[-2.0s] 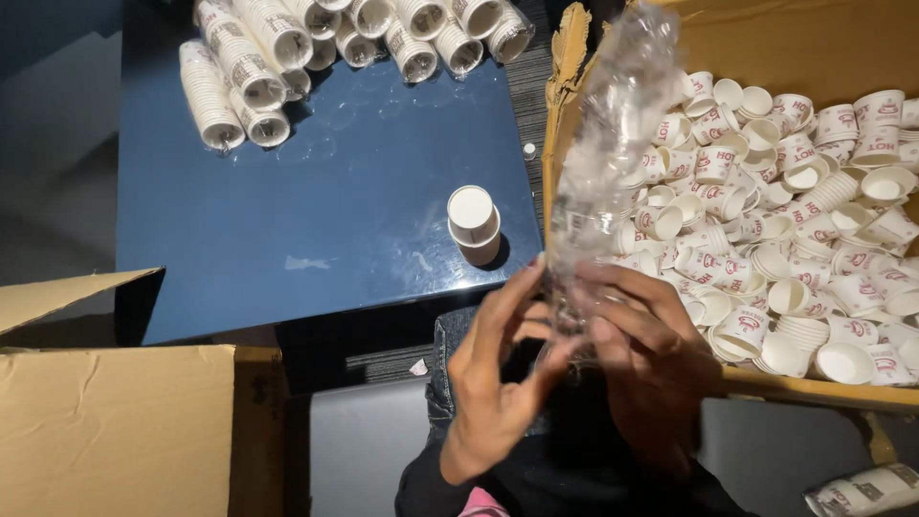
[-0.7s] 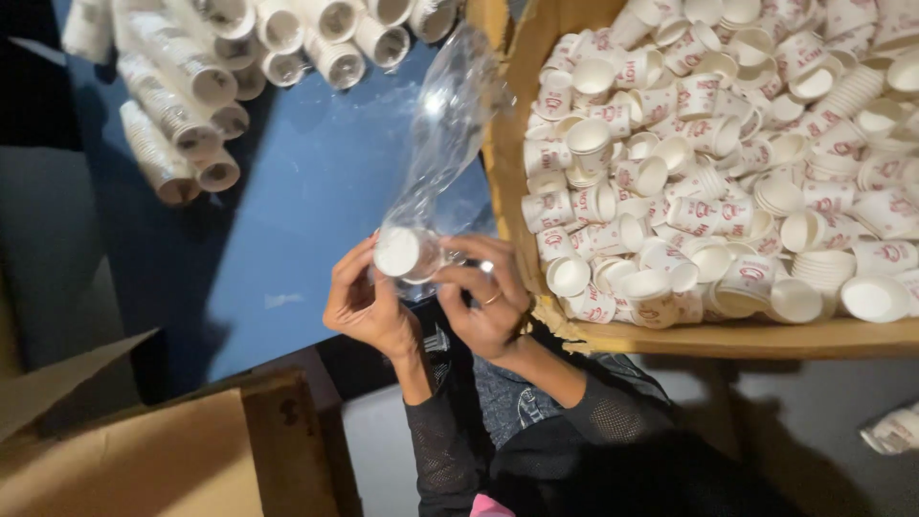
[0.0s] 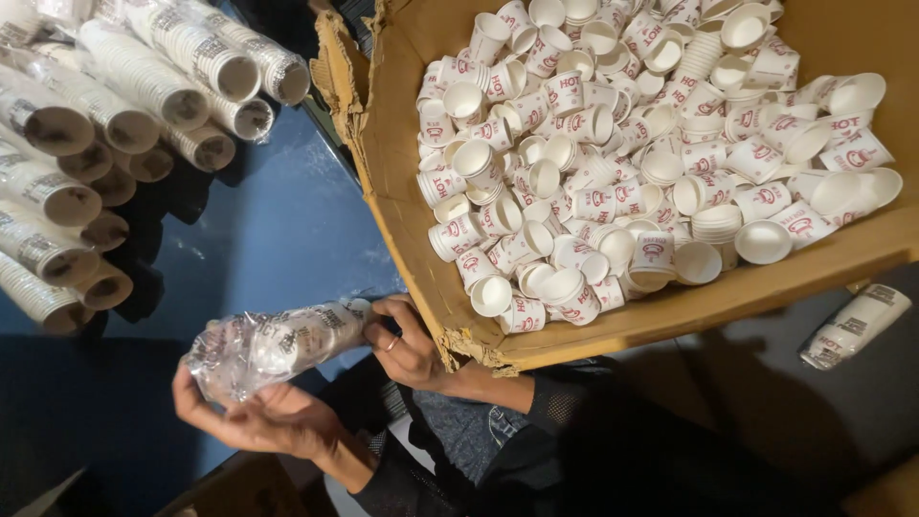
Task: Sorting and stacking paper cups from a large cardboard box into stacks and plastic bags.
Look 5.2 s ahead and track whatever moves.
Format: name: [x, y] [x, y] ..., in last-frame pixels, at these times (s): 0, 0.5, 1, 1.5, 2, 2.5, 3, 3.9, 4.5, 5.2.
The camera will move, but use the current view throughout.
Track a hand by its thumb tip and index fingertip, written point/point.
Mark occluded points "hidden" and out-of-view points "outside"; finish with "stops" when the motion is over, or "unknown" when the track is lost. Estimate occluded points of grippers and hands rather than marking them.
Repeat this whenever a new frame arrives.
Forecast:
clear plastic sleeve bag: [273, 349] [266, 329] [326, 320] [346, 296] [337, 303] [351, 314] [356, 347] [48, 64] [99, 100] [99, 100]
tall stack of paper cups: [304, 336] [289, 329] [329, 341] [350, 310] [340, 307] [353, 313] [363, 357] [48, 64] [99, 100] [99, 100]
left hand: [262, 374]/[195, 356] [345, 299]/[272, 295] [328, 346]/[316, 321] [369, 385]/[357, 367] [377, 398]/[377, 398] [354, 393]/[326, 358] [390, 409]/[371, 389] [56, 56]/[63, 26] [324, 310]/[324, 290] [515, 265]/[549, 218]
right hand: [377, 329]/[373, 325] [386, 337]/[371, 317] [371, 377]/[347, 363] [367, 365]/[347, 334] [381, 347]/[363, 328] [383, 373]/[377, 357] [410, 471]/[389, 446] [589, 410]/[577, 408] [800, 252]/[801, 239] [578, 218]/[552, 195]

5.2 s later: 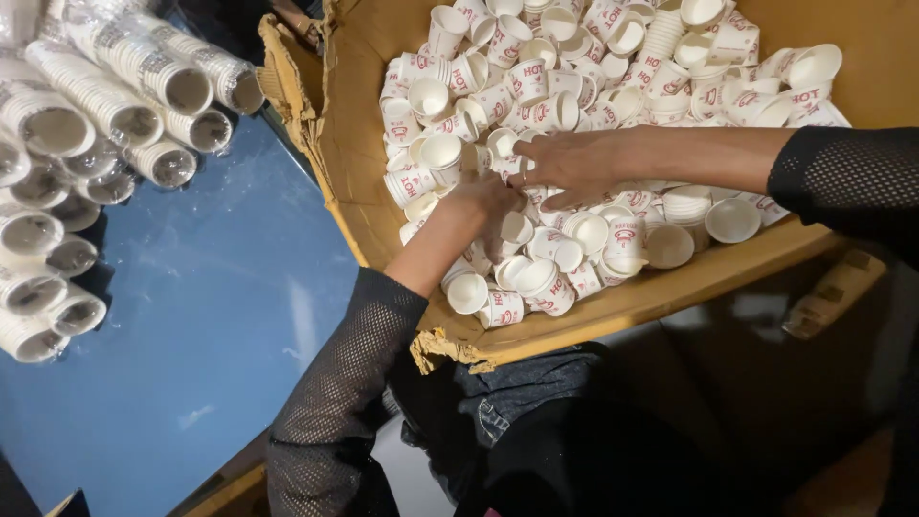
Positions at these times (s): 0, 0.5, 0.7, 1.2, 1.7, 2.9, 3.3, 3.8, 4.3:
short stack of paper cups: hidden [542, 132] [519, 76] [287, 305] [319, 302] stops
white paper cup with red print: hidden [593, 161] [590, 42] [622, 54] [405, 444] outside outside hidden hidden
left hand: [489, 255]/[520, 208] [543, 164]/[542, 109] [537, 113]/[489, 50] [313, 300]/[275, 288] [349, 302]/[312, 289] [355, 312]/[301, 281] [349, 311]/[267, 293] [331, 394]/[258, 382] outside
right hand: [546, 206]/[521, 184] [585, 193]/[588, 179] [577, 104]/[584, 89] [584, 98]/[586, 42] [388, 478]/[369, 454] [415, 415]/[369, 385] [532, 349]/[513, 344] [356, 403]/[316, 391] [250, 470]/[197, 471]

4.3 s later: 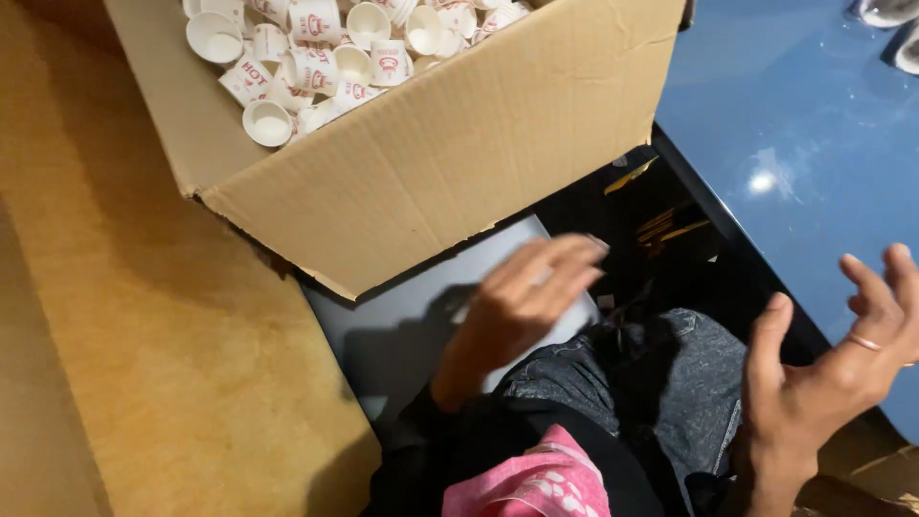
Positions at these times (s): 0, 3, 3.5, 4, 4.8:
short stack of paper cups: hidden [510, 118] [861, 244] outside outside
left hand: [582, 273]/[588, 245] [393, 69]/outside [376, 63]/outside outside [389, 72]/[360, 42]
right hand: [788, 303]/[844, 276] outside unknown

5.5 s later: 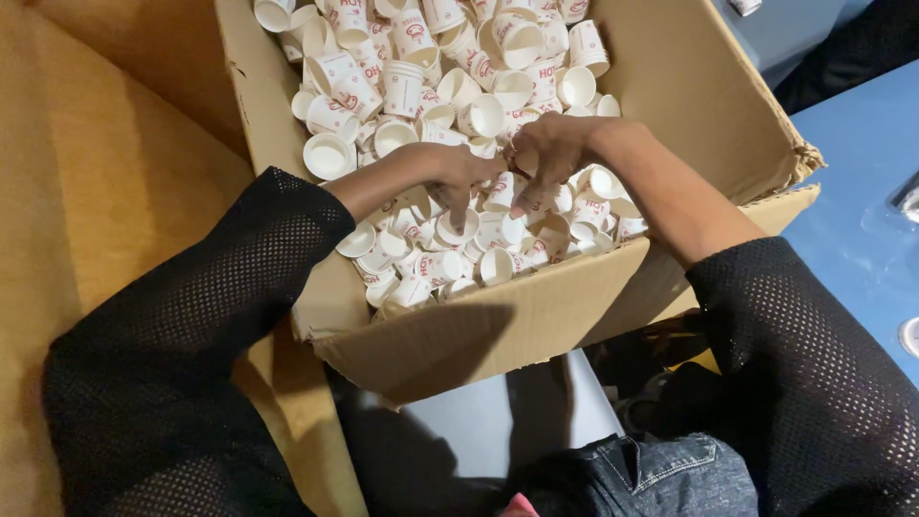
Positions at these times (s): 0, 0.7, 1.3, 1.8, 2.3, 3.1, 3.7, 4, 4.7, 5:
bunch of paper cups: hidden hidden hidden hidden hidden [418, 87] [413, 128] [382, 154] [528, 300] [688, 203]
left hand: [453, 233]/[498, 172] [447, 219]/[491, 190] [433, 147]/[426, 101] [418, 118]/[435, 92] [389, 98]/[378, 91] [408, 91]/[371, 56] [413, 160]/[393, 83] [390, 178]/[389, 120] [513, 322]/[512, 240] [667, 221]/[672, 166]
right hand: [525, 223]/[529, 189] [563, 213]/[568, 169] unknown

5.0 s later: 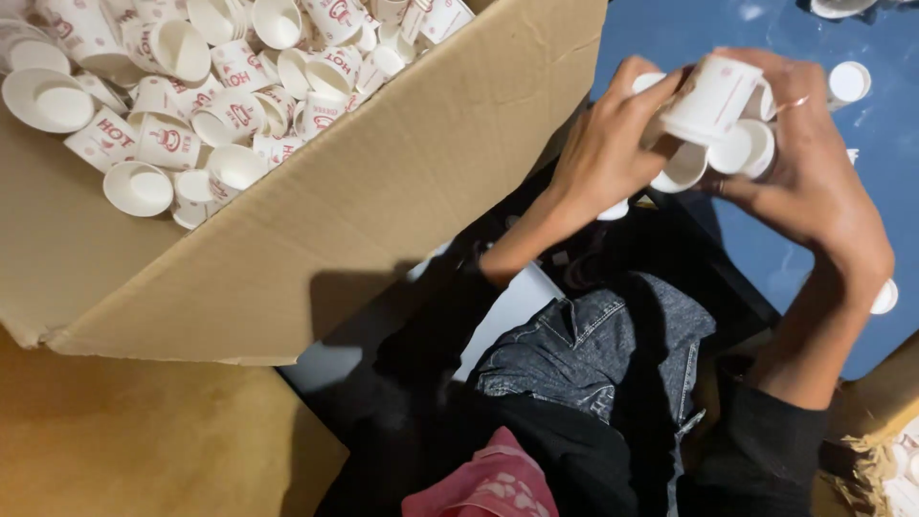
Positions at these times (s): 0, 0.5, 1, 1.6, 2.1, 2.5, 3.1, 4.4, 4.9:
short stack of paper cups: [883, 296] [883, 296] [883, 296] [883, 296] [852, 284] [851, 305] stops
white paper cup with red print: [834, 182] [834, 182] [834, 182] [834, 182] [834, 182] [834, 182] [846, 209] [733, 408] [751, 431]
white paper cup with red print: hidden hidden hidden hidden hidden hidden hidden [727, 373] [835, 315]
bunch of paper cups: [707, 122] [735, 81] [764, 86] [723, 103] stops
left hand: [669, 143]/[687, 61] [743, 85]/outside [738, 61]/[727, 15] [649, 10]/[663, 1] [611, 66]/[624, 49] [584, 75]/[598, 63] [614, 125]/[606, 92] [698, 355]/[695, 369] [802, 311]/[822, 261]
right hand: [707, 193]/[720, 67] [734, 148]/[792, 50] [764, 144]/[855, 104] [816, 277]/[907, 285] [794, 284]/[872, 289] [750, 225]/[822, 199] [785, 200]/[912, 192] [700, 383]/[783, 399] [696, 414]/[773, 446]

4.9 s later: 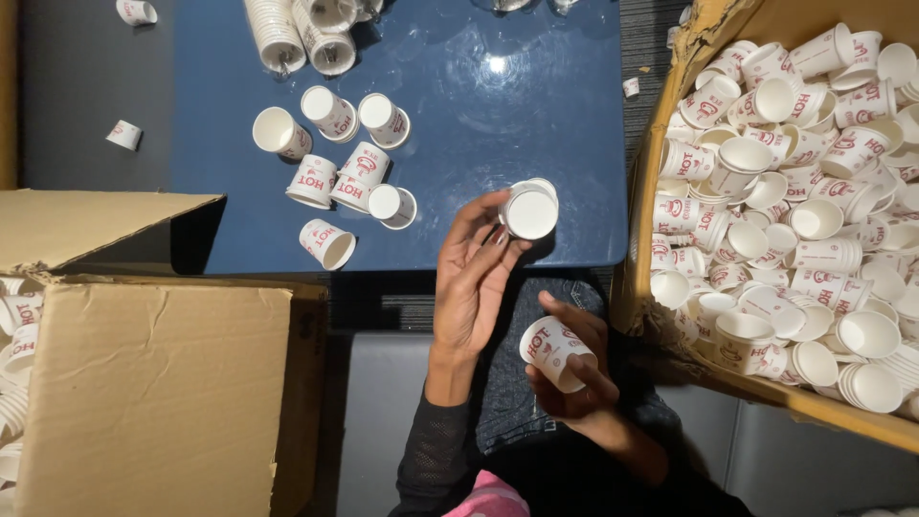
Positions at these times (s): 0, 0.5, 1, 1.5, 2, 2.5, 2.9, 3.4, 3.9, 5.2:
white paper cup with red print: [557, 353] [555, 347] [558, 338] [561, 207] [520, 203] [507, 185] hidden hidden hidden hidden
white paper cup with red print: [528, 213] [485, 197] [526, 197] [536, 205] hidden hidden hidden hidden hidden hidden
white paper cup with red print: [327, 244] [327, 244] [327, 244] [327, 244] [327, 244] [326, 264] [514, 182] [516, 181] [516, 188] hidden
white paper cup with red print: [392, 205] [392, 205] [392, 205] [392, 205] [392, 205] [392, 205] [395, 202] [429, 285] [528, 250] [503, 186]
white paper cup with red print: [353, 190] [353, 190] [353, 190] [353, 190] [353, 190] [353, 190] [353, 190] [353, 190] [377, 172] [480, 185]
left hand: [503, 237]/[487, 183] [478, 205]/[477, 173] [541, 213]/[523, 173] [546, 228]/[531, 186] [354, 270]/[333, 252] [345, 254]/[313, 243] [538, 204]/[496, 183] [537, 189]/[506, 154] [421, 182]/[372, 146] [503, 200]/[467, 155]
right hand: [530, 367]/[573, 353] [532, 362]/[570, 337] [535, 353]/[578, 330] [537, 216]/[562, 181] [501, 220]/[515, 176] [449, 258]/[445, 236] [386, 225]/[406, 180] [418, 306]/[428, 260] [496, 263]/[533, 234] [488, 216]/[538, 144]

